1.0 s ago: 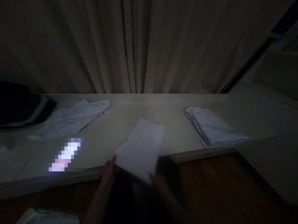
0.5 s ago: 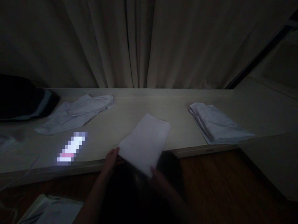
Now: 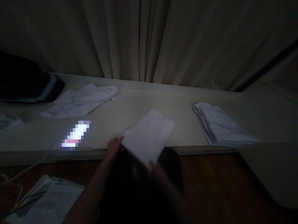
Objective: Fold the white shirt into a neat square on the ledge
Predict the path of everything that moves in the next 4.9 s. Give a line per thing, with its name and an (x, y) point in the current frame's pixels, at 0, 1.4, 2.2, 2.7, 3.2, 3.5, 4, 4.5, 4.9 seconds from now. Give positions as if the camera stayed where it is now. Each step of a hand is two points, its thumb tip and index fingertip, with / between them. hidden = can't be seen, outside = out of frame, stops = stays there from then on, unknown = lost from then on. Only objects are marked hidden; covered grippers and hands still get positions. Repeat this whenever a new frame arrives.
white shirt: (149, 138) (147, 133) (149, 135) (146, 129) stops
left hand: (124, 136)/(123, 140) (121, 129)/(122, 127) (129, 118)/(129, 119) (110, 139)/(113, 142) (122, 146)/(122, 146) (122, 147)/(120, 148) (121, 145)/(117, 147) (120, 144)/(117, 146) (123, 139)/(118, 141)
right hand: (150, 161)/(147, 165) (133, 164)/(136, 165) (116, 166)/(119, 160) (152, 141)/(153, 134) (130, 153)/(130, 138) (121, 142)/(122, 133) (125, 137)/(128, 128) (137, 139)/(142, 130) (139, 134)/(141, 126)

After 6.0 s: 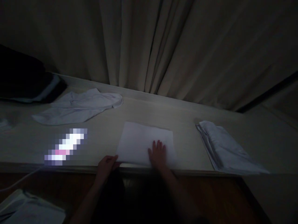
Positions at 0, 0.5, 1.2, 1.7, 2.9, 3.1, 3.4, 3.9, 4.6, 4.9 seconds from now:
left hand: (119, 157)/(116, 159) (119, 156)/(117, 160) (129, 153)/(129, 145) (128, 153)/(127, 144) (138, 150)/(136, 141) stops
right hand: (149, 150)/(154, 142) (157, 150)/(160, 142) (161, 151)/(164, 143) (149, 149)/(151, 140) (143, 150)/(146, 142) (145, 149)/(148, 141) (157, 149)/(161, 142) (158, 149)/(161, 142) (160, 150)/(162, 142) (151, 144)/(152, 137)

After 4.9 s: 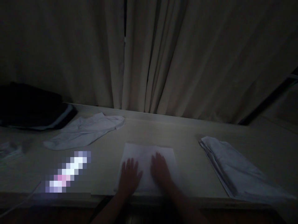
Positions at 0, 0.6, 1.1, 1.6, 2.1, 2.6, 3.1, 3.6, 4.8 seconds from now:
left hand: (140, 173)/(138, 163) (137, 171)/(138, 160) (135, 153)/(135, 146) (137, 153)/(135, 145) (137, 153)/(135, 145) (137, 153)/(135, 146) (133, 158)/(133, 150) outside/(110, 219) outside/(107, 218)
right hand: (152, 166)/(152, 157) (125, 152)/(126, 147) (140, 151)/(141, 145) (142, 150)/(144, 143) (152, 150)/(155, 144) (162, 150)/(165, 145) (168, 153)/(171, 147) outside/(182, 222) outside

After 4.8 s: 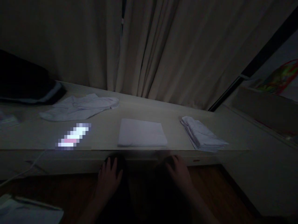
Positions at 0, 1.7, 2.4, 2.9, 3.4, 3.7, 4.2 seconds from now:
white shirt: (142, 133) (142, 142) (148, 141) (148, 144) (161, 148) (155, 146) (136, 154)
right hand: (168, 164)/(170, 157) (160, 145)/(160, 142) (147, 153)/(146, 146) (161, 142)/(158, 142) (195, 169)/(193, 171) (192, 149)/(192, 150) (159, 140)/(159, 138)

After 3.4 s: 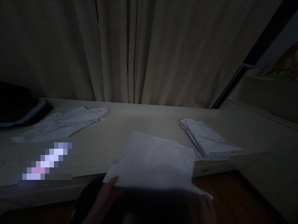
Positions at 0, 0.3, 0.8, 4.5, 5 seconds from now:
white shirt: (155, 164) (147, 163) (126, 173) (140, 126) (111, 128)
left hand: (120, 176)/(120, 172) (110, 171)/(112, 169) (61, 201)/(60, 193) (85, 135)/(93, 126) unknown
right hand: (199, 194)/(198, 196) (193, 166)/(193, 166) (153, 152)/(153, 150) (183, 37)/(196, 52) (236, 53)/(246, 56)

